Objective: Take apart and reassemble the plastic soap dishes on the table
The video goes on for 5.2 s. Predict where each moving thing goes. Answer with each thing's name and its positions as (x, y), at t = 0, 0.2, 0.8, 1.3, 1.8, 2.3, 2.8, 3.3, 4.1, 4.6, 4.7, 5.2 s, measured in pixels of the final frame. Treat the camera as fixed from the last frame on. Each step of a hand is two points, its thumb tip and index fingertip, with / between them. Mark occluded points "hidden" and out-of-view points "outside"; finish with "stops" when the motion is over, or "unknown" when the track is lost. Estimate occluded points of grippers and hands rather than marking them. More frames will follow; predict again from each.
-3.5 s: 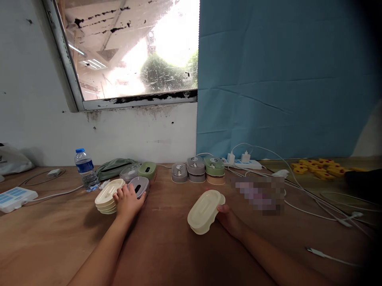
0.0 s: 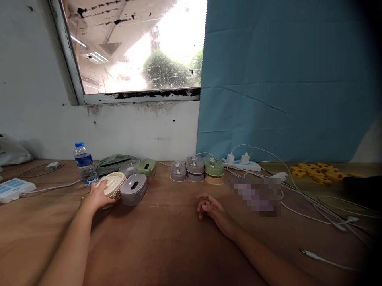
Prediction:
clear soap dish lid: (178, 167) (178, 167) (178, 167) (178, 167) (180, 201) (186, 211) (186, 199) (170, 187) (163, 174) stops
gray slotted soap dish insert: (178, 172) (178, 172) (178, 172) (178, 172) (180, 208) (186, 220) (186, 219) (186, 219) (186, 219) (186, 219) (187, 220) (187, 214)
left hand: (115, 198)/(107, 180) (117, 199)/(106, 178) (179, 199)/(174, 183) (183, 176)/(171, 166) (174, 220)/(169, 195) (173, 230)/(175, 201) (173, 201)/(178, 194) (160, 189)/(159, 186) (164, 182)/(169, 180) (163, 181)/(167, 175) (166, 184)/(169, 180) (182, 236)/(177, 197)
right hand: (203, 205)/(199, 200) (201, 204)/(202, 203) (202, 203)/(208, 206) (203, 204)/(208, 206) (202, 205)/(205, 198) (197, 233)/(191, 203) (201, 201)/(199, 193) (205, 193)/(201, 192) (204, 199)/(201, 200) (201, 207)/(200, 203) (201, 226)/(195, 204) (197, 233)/(192, 206)

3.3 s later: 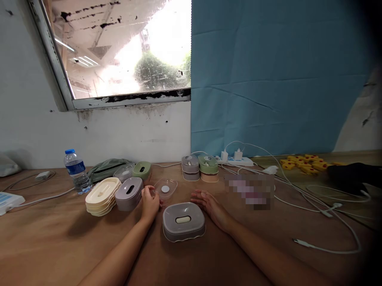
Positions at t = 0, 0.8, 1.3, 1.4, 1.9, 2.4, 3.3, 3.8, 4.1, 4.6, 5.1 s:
clear soap dish lid: (165, 189) (158, 176) stops
gray slotted soap dish insert: (183, 220) (183, 220) (183, 220) (183, 221) (184, 215) (188, 203) (141, 178) (131, 183) (131, 183) (131, 184) (128, 184)
cream soap dish tray: hidden hidden hidden hidden hidden (184, 221) (185, 220) (185, 220) (185, 220) (184, 220) (187, 213)
left hand: (156, 191)/(155, 189) (160, 184)/(165, 181) (159, 183)/(163, 177) (162, 186)/(165, 181) (179, 238)/(173, 198) (180, 238)/(172, 192) (148, 193)/(147, 186) (134, 193)/(131, 190) (135, 194)/(132, 190) (135, 196)/(132, 192) (156, 212)/(154, 189)
right hand: (201, 192)/(197, 191) (199, 198)/(197, 200) (197, 206)/(196, 203) (198, 225)/(191, 204) (194, 233)/(188, 206) (196, 214)/(194, 197) (199, 207)/(195, 190) (196, 209)/(194, 197) (195, 217)/(192, 199) (197, 242)/(187, 206) (195, 224)/(192, 200)

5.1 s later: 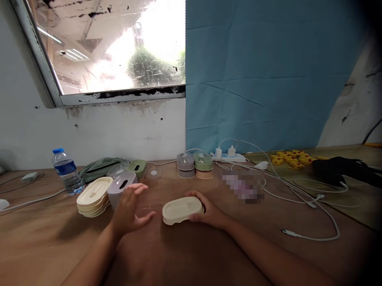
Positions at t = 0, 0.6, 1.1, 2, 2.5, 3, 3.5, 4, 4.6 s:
cream soap dish tray: (182, 210) (170, 200) (147, 191) stops
clear soap dish lid: (185, 158) (185, 158) (185, 158) (185, 158) (186, 159) (182, 172) (188, 209) (185, 206) (182, 205)
gray slotted soap dish insert: (185, 164) (185, 164) (185, 164) (185, 164) (187, 163) (183, 177) (189, 216) (186, 213) (183, 212)
left hand: (152, 210)/(148, 187) (168, 219)/(172, 214) (158, 202)/(158, 203) (182, 194)/(183, 185) (193, 167)/(184, 158) (185, 187)/(173, 175) (182, 233)/(180, 207) (182, 229)/(175, 196) (175, 221)/(170, 194)
right hand: (190, 220)/(188, 197) (191, 199)/(194, 190) (192, 198)/(192, 190) (200, 189)/(201, 191) (203, 188)/(203, 191) (204, 188)/(204, 190) (193, 202)/(189, 192) (191, 203)/(189, 191) (192, 224)/(187, 192)

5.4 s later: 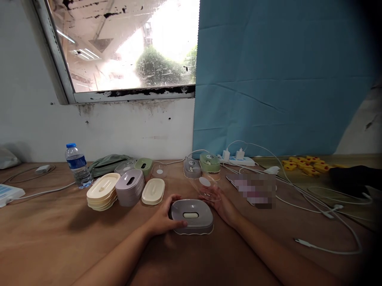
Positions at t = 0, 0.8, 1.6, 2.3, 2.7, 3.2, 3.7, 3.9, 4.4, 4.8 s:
clear soap dish lid: (207, 187) (191, 173) (161, 169) stops
gray slotted soap dish insert: (191, 215) (191, 216) (191, 216) (192, 216) (191, 215) (190, 204) (199, 191) (203, 188) stops
cream soap dish tray: hidden hidden hidden hidden hidden (192, 218) (190, 215) (196, 223) (201, 225) (159, 185)
left hand: (186, 227)/(182, 199) (181, 182)/(185, 180) (165, 174)/(167, 169) (190, 239)/(183, 197) (188, 237)/(178, 194) (186, 211)/(173, 194) (185, 221)/(178, 192) (184, 238)/(186, 203) (184, 230)/(188, 225) (158, 191)/(162, 184)
right hand: (211, 185)/(204, 187) (221, 182)/(209, 188) (212, 187)/(209, 193) (205, 225)/(195, 199) (202, 236)/(193, 200) (198, 219)/(199, 199) (208, 193)/(200, 190) (212, 187)/(203, 189) (215, 185)/(206, 188) (216, 184)/(206, 187)

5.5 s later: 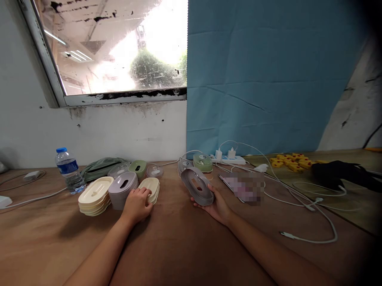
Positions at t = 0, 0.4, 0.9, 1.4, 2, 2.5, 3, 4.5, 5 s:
gray slotted soap dish insert: (197, 186) (197, 186) (197, 186) (195, 186) (182, 195) (173, 192) (173, 190) (175, 190) (169, 190)
clear soap dish lid: (184, 164) (184, 164) (184, 164) (184, 164) (184, 164) (184, 164) (184, 164) (183, 167) (191, 186)
gray slotted soap dish with cream base: (186, 170) (186, 170) (186, 170) (186, 170) (186, 170) (186, 170) (186, 170) (186, 173) (194, 194)
left hand: (149, 202)/(152, 196) (154, 202)/(155, 196) (153, 202)/(156, 197) (155, 201)/(157, 196) (153, 202)/(156, 194) (174, 214)/(176, 196) (184, 209)/(186, 196) (186, 207)/(186, 197) (178, 206)/(180, 201)
right hand: (206, 184)/(198, 187) (206, 184)/(197, 187) (207, 184)/(196, 188) (199, 191)/(197, 183) (188, 207)/(190, 198) (179, 188)/(177, 185) (162, 175)/(158, 175) (176, 174)/(176, 163) (182, 187)/(179, 178)

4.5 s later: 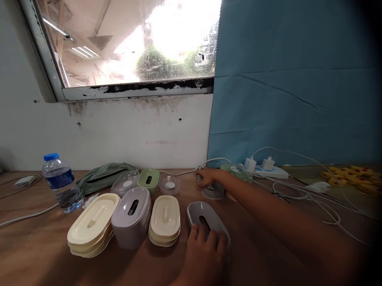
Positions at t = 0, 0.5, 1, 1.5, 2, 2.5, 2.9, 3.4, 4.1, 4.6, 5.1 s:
gray slotted soap dish insert: (206, 222) (198, 223) (198, 188) (194, 185) stops
clear soap dish lid: (210, 182) (236, 222) (269, 242) (275, 243) (267, 241) outside outside (324, 269) (312, 274) (177, 186) (184, 192)
gray slotted soap dish with cream base: (212, 189) (237, 231) (257, 243) (259, 244) (253, 241) (248, 279) outside outside outside outside (246, 283)
left hand: (228, 255)/(224, 234) (216, 253)/(215, 240) (205, 202)/(204, 194) (200, 196)/(200, 189) (208, 204)/(209, 186) outside/(239, 255) outside/(216, 248) outside/(227, 264) outside/(260, 279) (171, 188)/(179, 185) outside/(245, 275)
right hand: (200, 190)/(196, 174) (216, 217)/(208, 200) outside/(243, 244) (269, 284)/(246, 240) (261, 266)/(254, 225) outside/(248, 249) outside/(251, 262) (327, 257)/(267, 235) outside/(284, 255) (273, 275)/(269, 257) outside/(248, 258)

